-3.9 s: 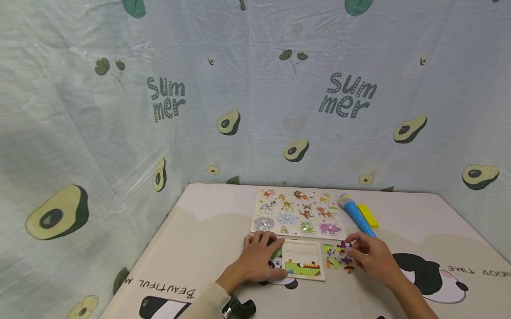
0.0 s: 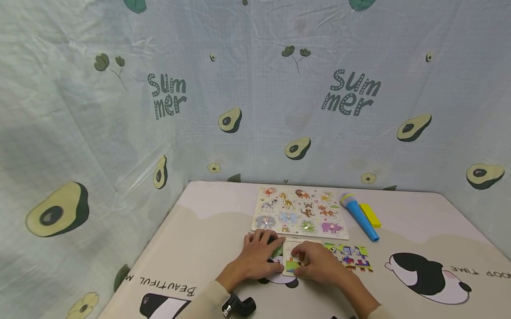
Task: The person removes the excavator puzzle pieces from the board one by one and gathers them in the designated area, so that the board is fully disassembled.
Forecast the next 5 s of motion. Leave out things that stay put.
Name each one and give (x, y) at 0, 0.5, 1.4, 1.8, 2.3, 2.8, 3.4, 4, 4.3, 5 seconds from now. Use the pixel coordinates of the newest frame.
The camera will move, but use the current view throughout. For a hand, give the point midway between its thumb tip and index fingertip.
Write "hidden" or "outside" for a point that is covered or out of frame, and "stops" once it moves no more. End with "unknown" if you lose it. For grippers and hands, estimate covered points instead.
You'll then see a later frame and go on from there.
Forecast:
green corner jigsaw piece with blue patch: (291, 266) (291, 266) (292, 265) (295, 260) (318, 260) (333, 272) (335, 276) stops
right hand: (288, 265) (289, 265) (291, 260) (294, 254) (315, 254) (328, 263) (334, 267) (334, 266) (334, 267) (325, 263)

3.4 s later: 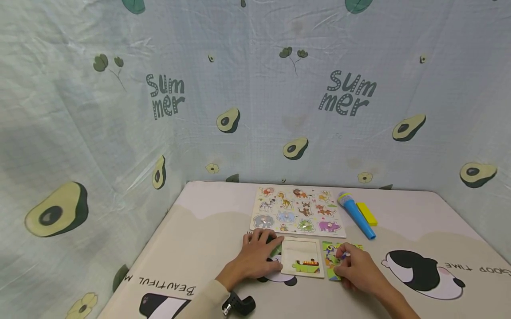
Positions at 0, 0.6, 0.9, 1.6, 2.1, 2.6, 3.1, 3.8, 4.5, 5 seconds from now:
green and orange edge jigsaw piece: (303, 267) (303, 267) (303, 267) (303, 267) (303, 267) (301, 265) (299, 265) (309, 262) (341, 260) (349, 271)
right hand: (332, 265) (332, 264) (331, 265) (323, 261) (297, 262) (296, 266) (295, 267) (303, 259) (332, 262) (346, 271)

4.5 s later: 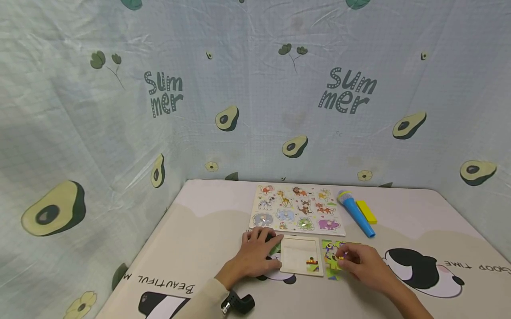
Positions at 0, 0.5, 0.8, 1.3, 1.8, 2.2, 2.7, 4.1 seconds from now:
green and orange edge jigsaw piece: (340, 259) (348, 270) (345, 271) (344, 271) hidden hidden hidden (348, 272)
green and red corner jigsaw piece: (313, 265) (313, 265) (313, 265) (313, 265) (313, 265) (312, 264) (314, 261) (365, 273)
right hand: (332, 260) (345, 270) (348, 272) (344, 270) (313, 261) (307, 265) (308, 263) (361, 267)

